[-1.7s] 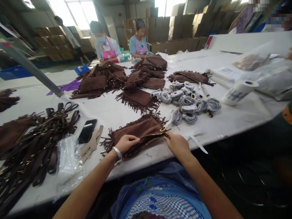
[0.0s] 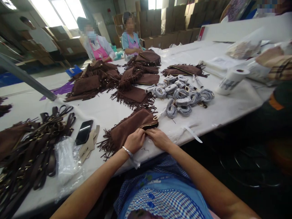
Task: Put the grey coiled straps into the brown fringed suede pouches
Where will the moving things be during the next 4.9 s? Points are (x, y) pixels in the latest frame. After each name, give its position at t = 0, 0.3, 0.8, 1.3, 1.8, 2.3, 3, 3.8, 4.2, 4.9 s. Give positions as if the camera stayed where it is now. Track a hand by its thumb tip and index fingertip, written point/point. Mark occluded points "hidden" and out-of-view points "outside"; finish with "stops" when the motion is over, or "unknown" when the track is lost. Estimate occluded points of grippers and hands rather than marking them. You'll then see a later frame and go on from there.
brown fringed suede pouch: (130, 129) (132, 123) (132, 122) (133, 125) stops
small clear plastic wrapper: hidden hidden hidden (179, 133) (179, 133) (185, 109) (175, 118) (182, 121) (196, 121) (196, 121)
left hand: (145, 135)/(146, 135) (137, 122)/(140, 121) (146, 128)/(148, 127) (151, 133)/(153, 133) (187, 124)/(182, 125) (189, 115)/(184, 118) (168, 116)/(166, 114) (142, 110)/(139, 108) (171, 128)/(169, 127) (172, 103)/(170, 104)
right hand: (149, 137)/(143, 133) (151, 136)/(143, 133) (150, 136)/(144, 133) (185, 132)/(177, 127) (177, 140)/(174, 133) (192, 124)/(194, 114) (185, 120)/(185, 125) (190, 124)/(184, 117) (183, 123)/(179, 119) (186, 109)/(183, 109)

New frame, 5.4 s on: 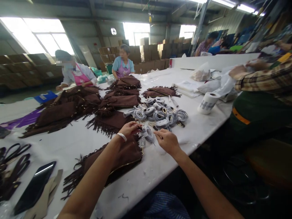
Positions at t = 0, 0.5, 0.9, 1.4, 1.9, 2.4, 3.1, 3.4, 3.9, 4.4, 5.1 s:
grey coiled strap: (148, 133) (144, 137) (144, 140) (146, 140) (150, 141) (147, 146) (148, 149) stops
left hand: (141, 125)/(138, 125) (139, 130)/(138, 130) (143, 136)/(144, 135) (142, 140)/(146, 136) (142, 151)/(151, 146) (145, 163)/(151, 162) (136, 169)/(142, 162) (133, 164)/(140, 162) (137, 168)/(138, 161) (121, 161)/(126, 156) (125, 159)/(126, 156)
right hand: (156, 134)/(153, 133) (153, 135)/(151, 135) (154, 139)/(154, 144) (156, 139)/(154, 139) (153, 143)/(150, 139) (149, 152)/(145, 149) (143, 164)/(140, 162) (153, 156)/(149, 157) (142, 165)/(140, 163) (140, 164)/(138, 165) (133, 160)/(132, 160)

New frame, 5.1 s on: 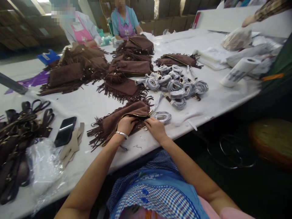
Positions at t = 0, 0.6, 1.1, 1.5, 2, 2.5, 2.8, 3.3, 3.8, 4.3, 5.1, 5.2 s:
brown fringed suede pouch: (124, 120) (125, 119) (126, 119) (125, 120) (123, 122) (122, 118) (123, 118) (122, 119) (120, 120) (118, 120) (115, 124) (115, 124)
left hand: (138, 122)/(138, 119) (139, 123)/(139, 120) (140, 125)/(139, 125) (140, 125)/(139, 124) (139, 124)/(142, 124) (137, 126)/(139, 124) (138, 123)/(141, 120) (137, 119)/(140, 120) (136, 122)/(139, 119) (136, 124)/(137, 123) (141, 124)/(143, 123) (141, 124)/(143, 123)
right hand: (145, 122)/(145, 123) (145, 122)/(144, 123) (145, 125)/(143, 125) (144, 124)/(143, 125) (144, 125)/(142, 123) (141, 124)/(140, 124) (141, 124)/(140, 122) (140, 122)/(139, 120) (141, 121)/(139, 119) (148, 121)/(141, 119) (146, 124)/(145, 121) (145, 124)/(144, 122)

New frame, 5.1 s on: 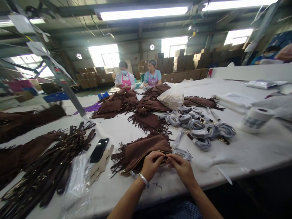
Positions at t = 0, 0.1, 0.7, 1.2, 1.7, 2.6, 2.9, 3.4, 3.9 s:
brown fringed suede pouch: (144, 151) (144, 151) (144, 151) (145, 151) (145, 151) (144, 152) (145, 152) (151, 155) (149, 158)
grey coiled strap: (182, 155) (182, 155) (182, 155) (182, 155) (179, 156) (167, 170) (166, 169) (154, 167) hidden
left hand: (164, 157)/(166, 156) (164, 158)/(166, 157) (165, 161)/(165, 156) (165, 162)/(165, 160) (153, 157)/(154, 148) (151, 162)/(154, 156) (151, 158)/(151, 159) (155, 155)/(157, 152) (158, 157)/(161, 146)
right hand: (168, 158)/(167, 156) (168, 158)/(166, 156) (167, 160)/(166, 158) (168, 162)/(164, 162) (179, 164)/(172, 145) (171, 160)/(160, 165) (171, 161)/(160, 163) (159, 155)/(153, 153) unknown

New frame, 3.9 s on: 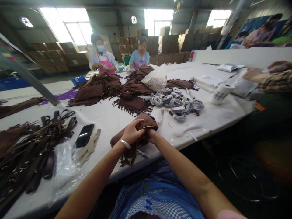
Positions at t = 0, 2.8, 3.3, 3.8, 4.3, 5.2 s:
brown fringed suede pouch: (135, 133) hidden hidden hidden (130, 137) (130, 137)
clear plastic bag of hang tags: (156, 79) (154, 75) (150, 95) (145, 95) (144, 99) (143, 99)

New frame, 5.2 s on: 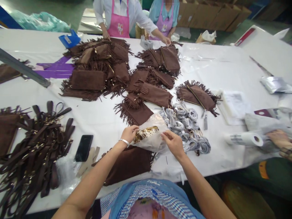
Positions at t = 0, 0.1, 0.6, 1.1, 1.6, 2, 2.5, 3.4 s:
clear plastic bag of hang tags: (150, 134) (149, 134) (135, 127) (102, 126) (104, 124) (107, 123) (109, 123) (109, 123)
left hand: (137, 129)/(139, 128) (137, 130)/(138, 125) (116, 121)/(119, 124) (95, 136)/(98, 139) (110, 143)/(111, 138) (115, 139)/(112, 135) (113, 138)/(112, 136) (97, 167)/(99, 152)
right hand: (162, 135)/(162, 134) (162, 135)/(163, 135) (155, 121)/(155, 118) (104, 110)/(106, 110) (116, 142)/(111, 140) (123, 144)/(118, 145) (136, 156)/(131, 155) (132, 197)/(130, 187)

